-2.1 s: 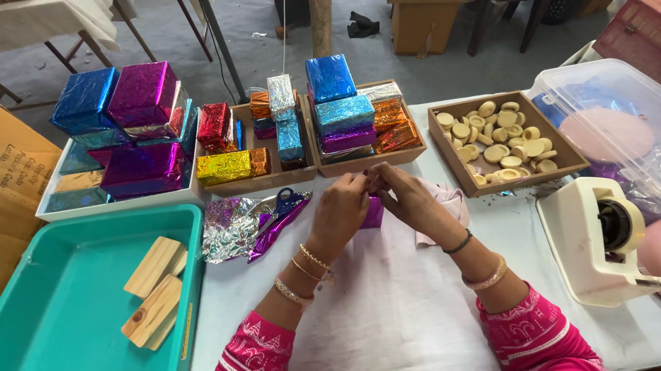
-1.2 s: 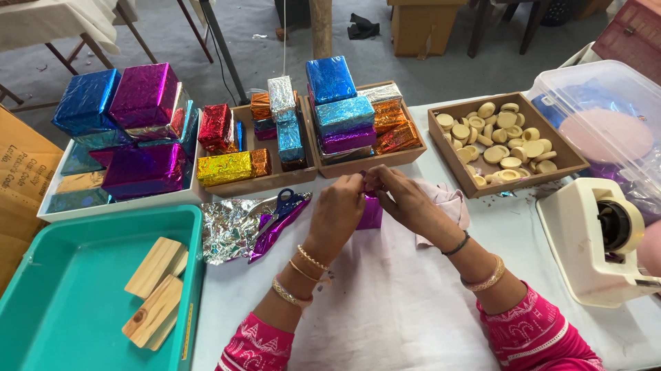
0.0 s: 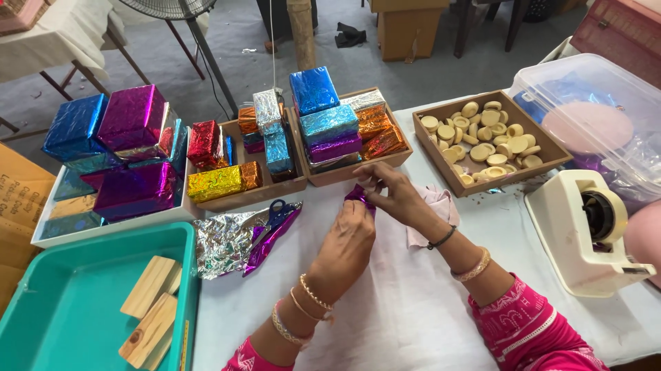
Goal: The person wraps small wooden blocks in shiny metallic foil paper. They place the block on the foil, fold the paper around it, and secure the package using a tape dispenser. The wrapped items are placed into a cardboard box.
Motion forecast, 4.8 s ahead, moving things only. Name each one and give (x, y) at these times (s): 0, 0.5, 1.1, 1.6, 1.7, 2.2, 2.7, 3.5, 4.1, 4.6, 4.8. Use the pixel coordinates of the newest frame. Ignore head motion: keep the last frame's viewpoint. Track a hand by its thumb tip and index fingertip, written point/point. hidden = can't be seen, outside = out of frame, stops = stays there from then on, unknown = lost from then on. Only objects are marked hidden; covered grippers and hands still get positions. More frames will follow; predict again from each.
small purple foil-wrapped block: (360, 200) (363, 198) (354, 205) (363, 214) (358, 215) (357, 215) (357, 216) (357, 216) (358, 216) (358, 203) (361, 205)
left hand: (354, 231)/(358, 214) (352, 235)/(360, 210) (354, 234)/(364, 211) (358, 228)/(359, 210) (357, 216)/(356, 192) (354, 212)/(352, 191) (355, 213)/(357, 191) (357, 211)/(346, 193) (354, 200)/(346, 202) (361, 220)/(355, 200) (362, 220)/(356, 198)
right hand: (365, 194)/(357, 173) (362, 180)/(357, 177) (360, 199)/(356, 179) (367, 213)/(355, 186) (366, 211)/(356, 184) (360, 208)/(358, 184) (363, 203)/(361, 189) (359, 204)/(363, 191) (359, 202)/(357, 180) (361, 194)/(357, 177) (355, 195)/(350, 178)

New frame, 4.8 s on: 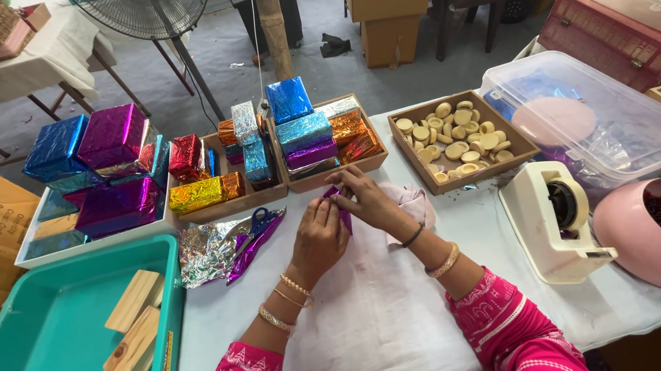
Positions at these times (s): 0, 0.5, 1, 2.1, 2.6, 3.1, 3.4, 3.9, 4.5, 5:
small purple foil-wrapped block: (340, 207) (343, 212) (344, 217) (336, 220) (336, 220) (337, 216) stops
left hand: (341, 221)/(334, 201) (341, 223)/(334, 201) (341, 222)/(335, 204) (333, 224)/(331, 195) (328, 224)/(332, 207) (326, 220)/(333, 210) (326, 220)/(334, 210) (326, 222)/(331, 209) (331, 215)/(330, 206) (329, 214)/(327, 207)
right hand: (334, 198)/(328, 182) (332, 194)/(332, 191) (331, 199)/(334, 196) (338, 215)/(328, 209) (332, 227)/(330, 220) outside outside (466, 362)/(449, 334) (601, 230)/(611, 228) (583, 232)/(585, 232)

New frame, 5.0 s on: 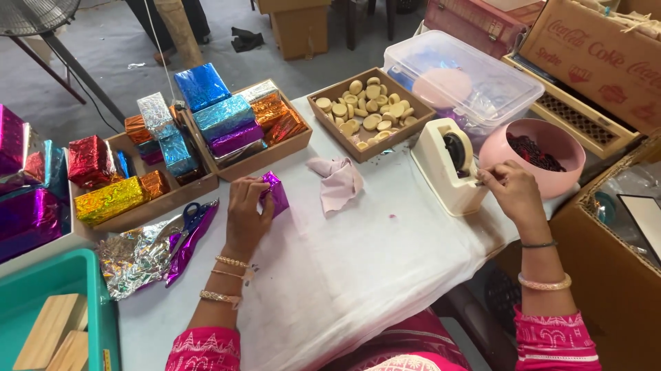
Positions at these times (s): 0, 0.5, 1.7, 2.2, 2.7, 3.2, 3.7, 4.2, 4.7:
left hand: (270, 195)/(267, 187) (271, 195)/(268, 186) (273, 197)/(268, 190) (272, 194)/(266, 190) (271, 195)/(266, 190) (272, 195)/(266, 189) (272, 197)/(265, 183) (270, 197)/(261, 185) (273, 203)/(249, 178)
right hand: (480, 173)/(482, 173) (488, 168)/(493, 171) (455, 206)/(457, 206) (284, 172)/(291, 169) (264, 178)/(272, 172) (263, 184)/(268, 172) (267, 182)/(268, 175) (274, 182)/(267, 172) (281, 171)/(273, 185)

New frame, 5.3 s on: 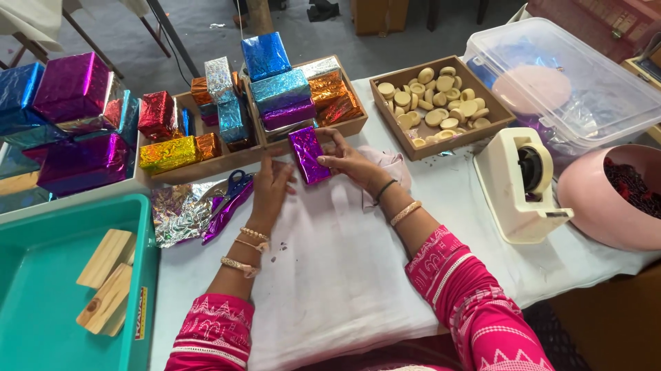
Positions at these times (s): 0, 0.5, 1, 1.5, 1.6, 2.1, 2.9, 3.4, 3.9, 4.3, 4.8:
small purple foil-wrapped block: (309, 156) (295, 158) (302, 165) (312, 161) (310, 159) (235, 113) (229, 113) (234, 111) (229, 106) (233, 106) (228, 114)
left hand: (292, 166)/(286, 153) (278, 164)/(297, 156) (282, 167)/(296, 153) (302, 168)/(303, 155) (297, 166)/(296, 151) (216, 113)/(205, 113) (225, 109)/(214, 122) (232, 104)/(218, 119) (247, 116)/(209, 99) (261, 116)/(216, 99) (231, 150)/(225, 154)
right hand: (319, 160)/(316, 132) (326, 148)/(312, 128) (323, 146)/(312, 138) (323, 146)/(322, 135) (332, 136)/(323, 136) (322, 155)/(320, 159) (319, 159)/(317, 161) stops

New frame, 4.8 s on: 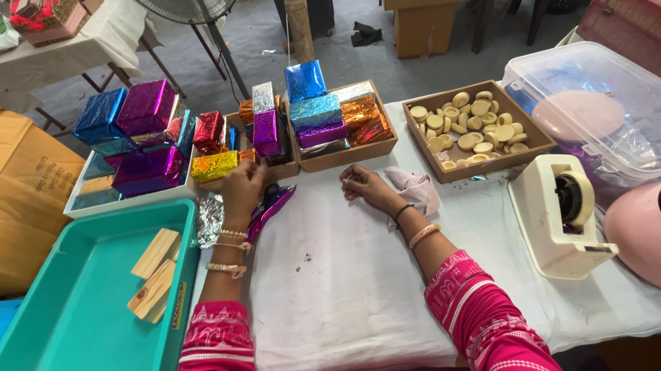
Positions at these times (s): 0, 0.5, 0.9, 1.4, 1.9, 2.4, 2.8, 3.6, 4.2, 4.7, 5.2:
wooden block with two round recesses: (155, 254) (155, 254) (155, 254) (165, 237) (206, 167) (300, 191) (296, 190) (309, 199) (303, 194) (316, 203) (338, 215)
plain wooden block: (175, 249) (175, 249) (175, 248) (174, 246) (222, 191) (302, 248) (303, 257) stops
pale pink cloth: (415, 192) (415, 192) (415, 192) (415, 192) (415, 192) (415, 192) (404, 215) (302, 201) (294, 212) (332, 179) (342, 179)
left hand: (264, 167)/(258, 171) (298, 224)/(293, 221) (204, 201)/(202, 205) (177, 250)/(158, 237) (221, 172)/(194, 159) (309, 186)/(299, 178) (283, 183)/(304, 176) (295, 191)/(310, 182) (290, 191)/(300, 183) (305, 189)/(319, 183) (347, 210)/(350, 202)
right hand: (344, 180)/(342, 180) (345, 182)/(342, 181) (342, 184)/(341, 183) (338, 189)/(339, 186) (333, 188)/(334, 186) (323, 205)/(316, 197) (394, 215)/(383, 184) (313, 211)/(305, 188) (305, 220)/(303, 208) (337, 171)/(338, 171) (342, 172)/(349, 178)

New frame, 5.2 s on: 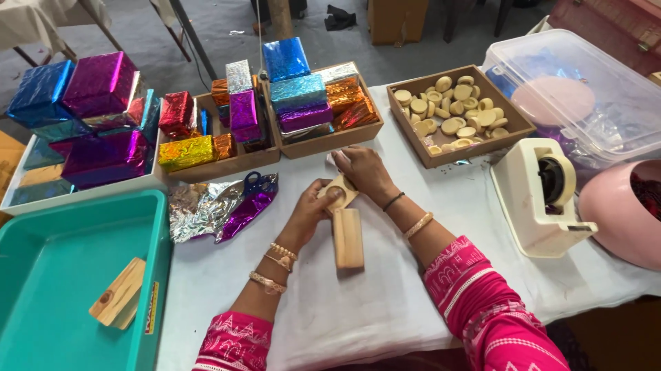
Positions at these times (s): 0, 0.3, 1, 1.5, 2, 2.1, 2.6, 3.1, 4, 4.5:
wooden block with two round recesses: (337, 194) (345, 191) (347, 180) stops
plain wooden block: (348, 239) (348, 239) (336, 222) (329, 210) (321, 215) stops
pale pink cloth: (335, 160) (349, 154) hidden hidden hidden hidden (307, 174) (326, 194) hidden hidden
small round wooden disc: hidden hidden hidden hidden (343, 153) (325, 174) (320, 176) (315, 177) (328, 182) hidden
left hand: (338, 192)/(340, 185) (331, 190)/(332, 186) (344, 219)/(338, 181) (333, 212)/(335, 190) (332, 181)/(329, 157) (328, 180)/(327, 159) (314, 175)/(300, 154) (322, 179)/(309, 162) (332, 187)/(327, 186) (346, 196)/(342, 193)
right hand: (333, 153)/(340, 159) (343, 149)/(351, 158) (485, 106)/(488, 104) (475, 126)/(484, 123) (351, 164)/(348, 154) (335, 184)/(332, 174) (309, 182)/(304, 166) (321, 168)/(320, 169) (418, 104)/(428, 107) (461, 133)/(469, 114)

